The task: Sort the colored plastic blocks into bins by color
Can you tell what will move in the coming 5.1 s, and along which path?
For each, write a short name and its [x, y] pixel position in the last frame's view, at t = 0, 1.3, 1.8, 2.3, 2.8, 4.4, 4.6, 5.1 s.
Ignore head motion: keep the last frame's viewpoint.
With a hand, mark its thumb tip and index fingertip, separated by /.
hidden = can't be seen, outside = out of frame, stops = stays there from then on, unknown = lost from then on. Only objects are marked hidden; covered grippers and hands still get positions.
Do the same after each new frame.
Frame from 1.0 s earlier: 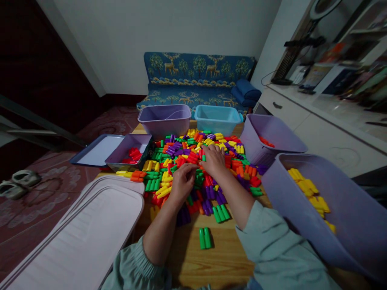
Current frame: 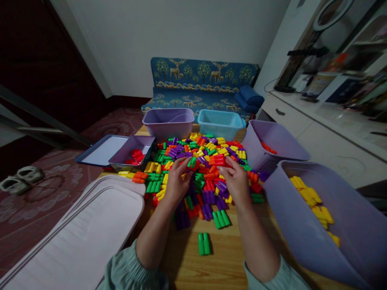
green blocks: [192, 163] [197, 169] [202, 165] [207, 161] [227, 116] hidden hidden hidden
left hand: [191, 170]/[194, 160] [199, 171]/[198, 163] [202, 170]/[201, 161] [203, 171]/[200, 158] [191, 166]/[189, 156] [197, 170]/[192, 159] [198, 171]/[193, 160] [191, 168]/[194, 165]
right hand: [221, 166]/[224, 157] [206, 172]/[204, 165] [200, 178]/[196, 170] [207, 158]/[207, 155] [228, 114]/[228, 114] [227, 115]/[226, 116] [215, 139]/[215, 137] [212, 173]/[207, 165]

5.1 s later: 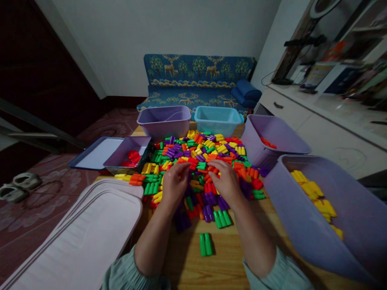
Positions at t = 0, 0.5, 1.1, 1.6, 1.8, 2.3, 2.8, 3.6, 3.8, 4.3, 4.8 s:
left hand: [189, 168]/[192, 165] [175, 178]/[180, 168] [184, 175]/[182, 169] [191, 175]/[191, 168] [194, 175]/[192, 165] [197, 177]/[195, 166] [198, 177]/[195, 165] [196, 176]/[192, 161] [196, 177]/[195, 161] [194, 176]/[197, 160] [192, 171]/[192, 156]
right hand: [211, 171]/[206, 164] [201, 182]/[194, 170] [200, 179]/[196, 169] [201, 173]/[198, 170] [203, 170]/[200, 167] [203, 170]/[201, 166] [197, 173]/[198, 164] [204, 169]/[203, 164] [199, 174]/[199, 172] [198, 174]/[196, 164] [204, 168]/[201, 167]

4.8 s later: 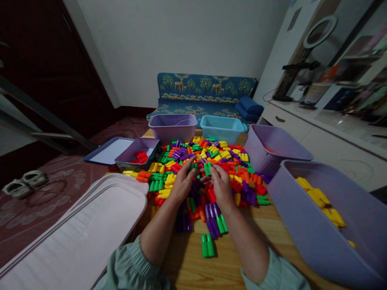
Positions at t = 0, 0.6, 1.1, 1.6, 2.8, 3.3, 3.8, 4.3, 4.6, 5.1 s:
green blocks: [206, 168] [201, 171] [205, 165] [204, 169] [227, 118] hidden hidden hidden hidden hidden
bunch of red blocks: hidden hidden hidden hidden hidden hidden hidden [219, 174] [205, 169] [201, 174]
left hand: [198, 169]/[198, 156] [196, 168]/[197, 156] [202, 170]/[203, 159] [204, 173]/[201, 168] [200, 171]/[202, 167] [200, 172]/[202, 168] [193, 172]/[195, 160] [191, 177]/[197, 166] [193, 176]/[200, 169] [190, 179]/[199, 169]
right hand: [209, 167]/[206, 167] [200, 172]/[199, 168] [208, 167]/[206, 161] [204, 168]/[202, 167] [229, 109]/[225, 110] [229, 109]/[227, 110] [225, 163]/[225, 154] [218, 176]/[220, 165] [206, 172]/[207, 170] [200, 181]/[196, 176]

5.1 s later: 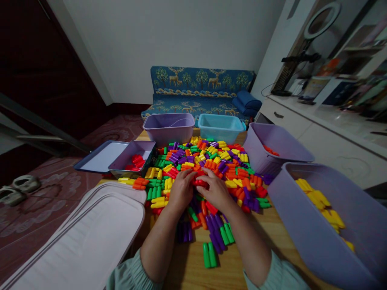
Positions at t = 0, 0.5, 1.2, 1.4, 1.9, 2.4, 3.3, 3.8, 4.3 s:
bunch of red blocks: [200, 179] [198, 178] [199, 173] [198, 173] [193, 174] [192, 174] [189, 171] [186, 171] [138, 162]
left hand: [189, 184]/[198, 173] [191, 178]/[198, 171] [196, 173]/[196, 165] [195, 172]/[196, 167] [179, 169]/[191, 161] [196, 175]/[195, 162] [194, 170]/[191, 168] [188, 169]/[185, 163] [129, 158]/[136, 161]
right hand: [199, 186]/[195, 181] [202, 184]/[195, 177] [199, 175]/[197, 167] [200, 174]/[195, 170] [206, 170]/[204, 169] [196, 178]/[196, 171] [206, 175]/[208, 166] [201, 178]/[197, 170] [200, 178]/[196, 175]

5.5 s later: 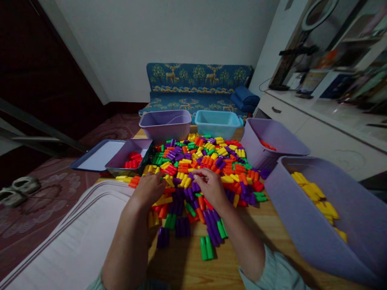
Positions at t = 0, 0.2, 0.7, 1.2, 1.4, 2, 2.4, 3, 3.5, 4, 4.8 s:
green three-peg block: [222, 229] [222, 229] [222, 229] [222, 229] [222, 229] [222, 229] [222, 229] [224, 230] [189, 172] [192, 173] [202, 171]
left hand: [163, 179]/[166, 178] [165, 181]/[167, 176] [182, 180]/[184, 172] [184, 189]/[184, 181] [180, 202]/[182, 186] [183, 188]/[181, 183] [186, 163]/[179, 174] [183, 162]/[177, 175] [189, 168]/[184, 168] [197, 176]/[195, 169] [161, 184]/[163, 178]
right hand: [195, 176]/[190, 173] [195, 176]/[190, 174] [193, 178]/[189, 175] [209, 198]/[208, 193] [208, 209]/[207, 204] [201, 191]/[198, 180] [208, 203]/[206, 198] [226, 236]/[219, 216] [192, 175]/[195, 167] [194, 182]/[194, 170] [200, 174]/[205, 169]

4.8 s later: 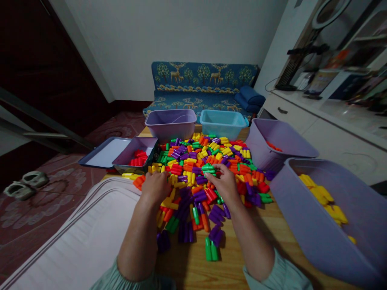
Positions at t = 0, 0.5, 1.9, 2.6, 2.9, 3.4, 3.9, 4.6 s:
green block: hidden hidden [196, 172] [190, 168] [190, 166] [172, 162] [196, 170] [197, 168]
left hand: [166, 183]/[168, 176] [168, 180]/[170, 173] [205, 176]/[201, 169] [194, 165]/[190, 162] [195, 164]/[194, 163] [181, 161]/[175, 161] [199, 165]/[199, 164] [201, 169]/[200, 165]
right hand: [205, 173]/[210, 168] [205, 174]/[209, 168] [207, 171]/[211, 166] [216, 166]/[219, 164] [205, 171]/[204, 171] [207, 174]/[208, 172] [202, 172]/[203, 165] [201, 176]/[201, 166]

